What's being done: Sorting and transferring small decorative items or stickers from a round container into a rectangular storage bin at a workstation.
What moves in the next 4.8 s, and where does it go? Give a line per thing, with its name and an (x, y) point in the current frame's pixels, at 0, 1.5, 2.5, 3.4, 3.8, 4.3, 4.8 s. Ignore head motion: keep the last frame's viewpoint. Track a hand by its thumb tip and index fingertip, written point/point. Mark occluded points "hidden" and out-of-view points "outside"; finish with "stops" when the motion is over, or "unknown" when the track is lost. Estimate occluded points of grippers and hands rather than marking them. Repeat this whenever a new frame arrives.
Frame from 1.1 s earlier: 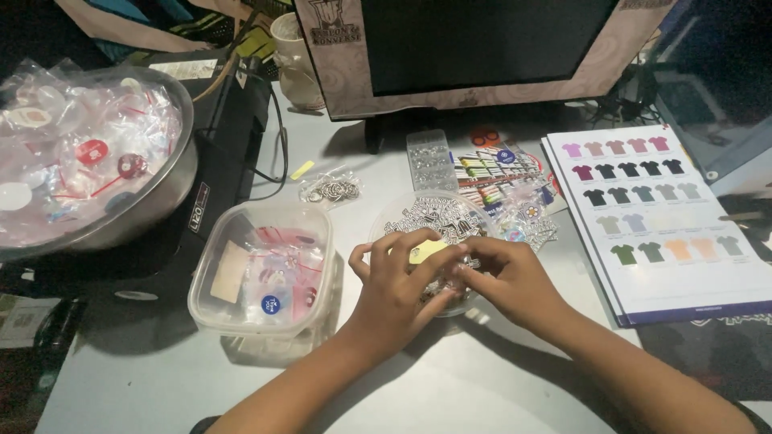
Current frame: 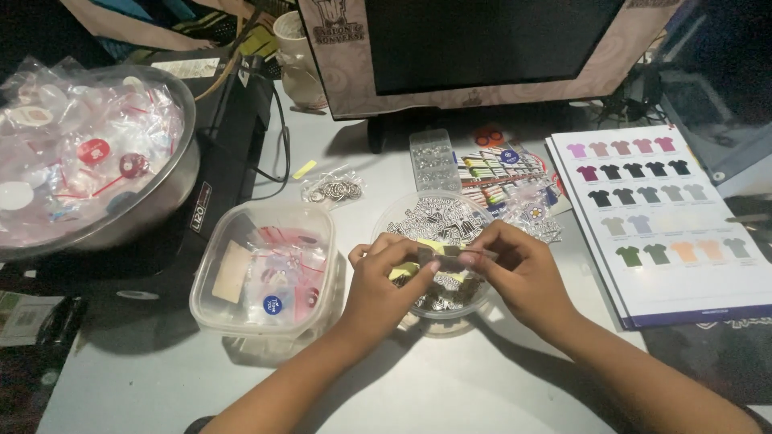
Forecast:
left hand: (437, 269)/(431, 261) (437, 267)/(428, 257) (423, 251)/(417, 244) (432, 261)/(421, 256) (424, 254)/(414, 248) (444, 276)/(442, 267) (447, 272)/(440, 249)
right hand: (460, 258)/(468, 255) (460, 265)/(461, 258) (467, 249)/(457, 246) (461, 252)/(453, 247) (468, 248)/(466, 236) (464, 257)/(459, 246) (467, 253)/(466, 246)

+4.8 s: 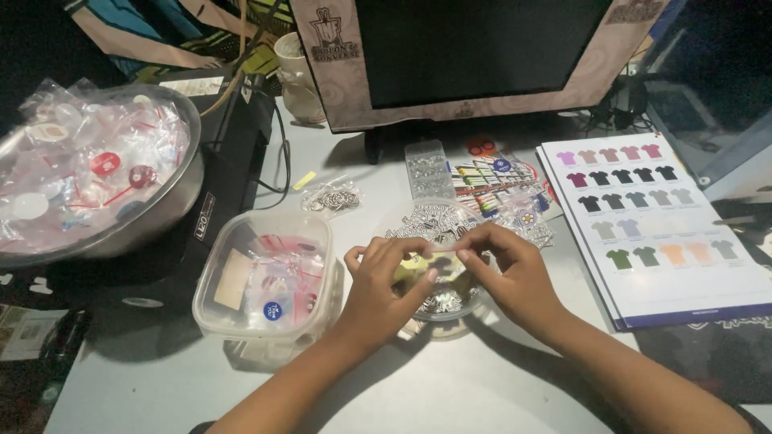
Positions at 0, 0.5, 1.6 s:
small clear zip bag with a trinket: (443, 260) (439, 276) (515, 215)
left hand: (438, 274)/(432, 252) (435, 274)/(430, 268) (437, 292)/(449, 279)
right hand: (457, 255)/(457, 248) (445, 271)/(448, 264) (531, 212)/(534, 203)

